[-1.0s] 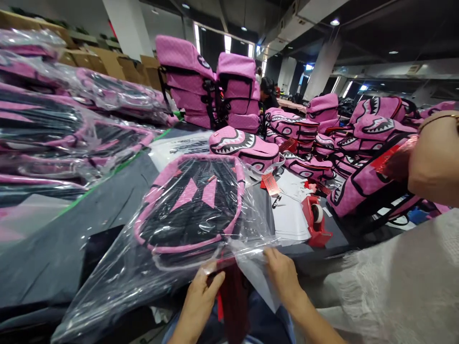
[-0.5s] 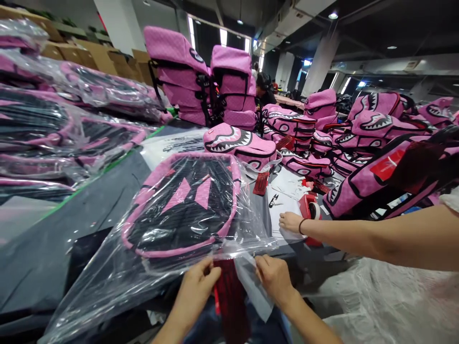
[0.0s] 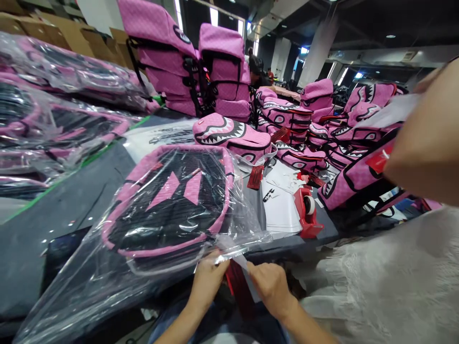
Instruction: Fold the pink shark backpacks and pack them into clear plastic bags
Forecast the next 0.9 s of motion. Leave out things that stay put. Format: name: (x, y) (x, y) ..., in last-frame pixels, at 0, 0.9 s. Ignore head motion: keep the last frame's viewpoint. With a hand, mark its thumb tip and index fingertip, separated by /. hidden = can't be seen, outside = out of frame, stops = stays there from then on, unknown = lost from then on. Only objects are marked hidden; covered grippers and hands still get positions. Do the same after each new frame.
left hand: (230, 256)/(230, 261) (247, 270)/(247, 279)
right hand: (253, 269)/(247, 262) (268, 301)/(262, 287)

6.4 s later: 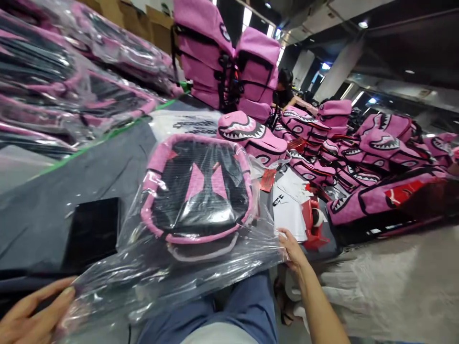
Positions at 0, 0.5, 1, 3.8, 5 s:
clear plastic bag: (188, 234) (190, 228) (196, 214) (198, 206) (197, 207)
right hand: (277, 233)/(276, 235) (284, 238)/(284, 246) (275, 218)/(271, 222) (293, 245)/(290, 255) (216, 245)/(225, 226)

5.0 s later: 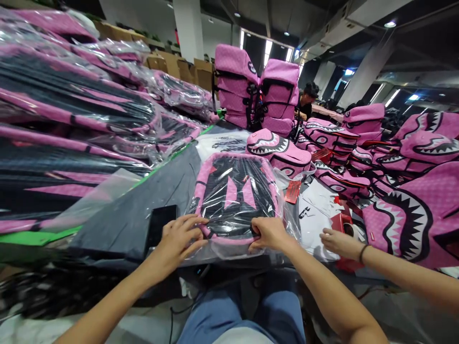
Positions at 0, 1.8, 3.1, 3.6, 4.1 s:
pink shark backpack: (235, 199) (235, 200) (238, 202) (259, 190) outside
clear plastic bag: (233, 215) (232, 219) (236, 216) (260, 190) outside
left hand: (207, 241)/(199, 244) (209, 238)/(207, 238) (197, 195)/(197, 199) (232, 213)/(224, 181) outside
right hand: (249, 252)/(256, 234) (300, 251)/(300, 262) (302, 242)/(311, 230) unknown

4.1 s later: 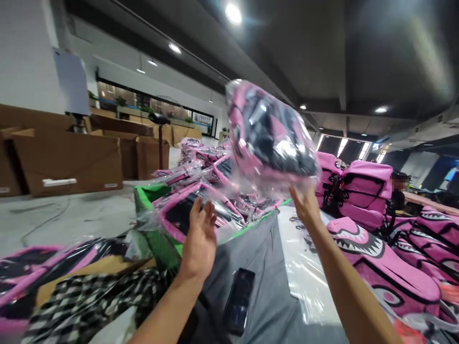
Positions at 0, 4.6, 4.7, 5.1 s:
pink shark backpack: (380, 268) outside outside outside
left hand: (210, 225)/(205, 207) (352, 269)/(337, 269) (348, 280)/(334, 280) outside/(398, 340)
right hand: (279, 176)/(283, 175) outside outside outside

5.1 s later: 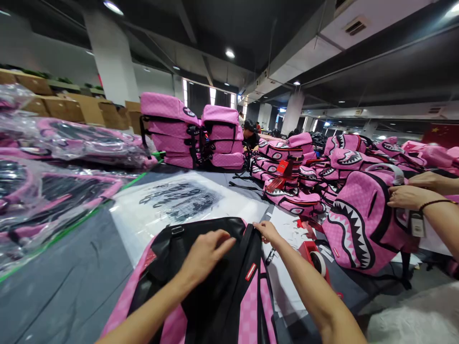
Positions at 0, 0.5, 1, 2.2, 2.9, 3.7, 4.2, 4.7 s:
pink shark backpack: (201, 287) (213, 279) (200, 270) (198, 296) (195, 319) (200, 328) (192, 340) (193, 326)
left hand: (232, 238)/(230, 237) (208, 192)/(220, 195) (247, 233)/(247, 240) (176, 304)/(178, 289) (175, 261)/(180, 250) (210, 254)/(192, 238) (209, 279)/(213, 278) (208, 316)/(211, 318)
right hand: (252, 219)/(257, 227) (264, 216)/(267, 222) (248, 232)/(253, 232) (218, 233)/(223, 215) (225, 255)/(222, 241) (217, 241)/(226, 232) (209, 278)/(209, 261) outside

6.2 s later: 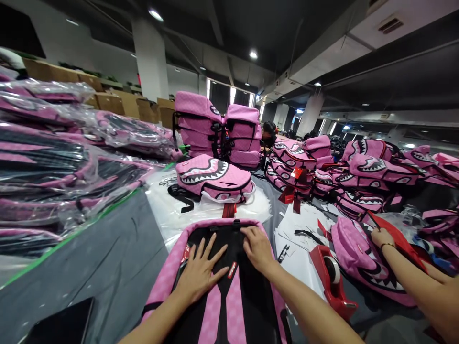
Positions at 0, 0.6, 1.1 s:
pink shark backpack: (219, 285) (211, 267) (199, 271)
right hand: (244, 249)/(235, 242) (207, 210)/(209, 207) (203, 210)/(201, 210)

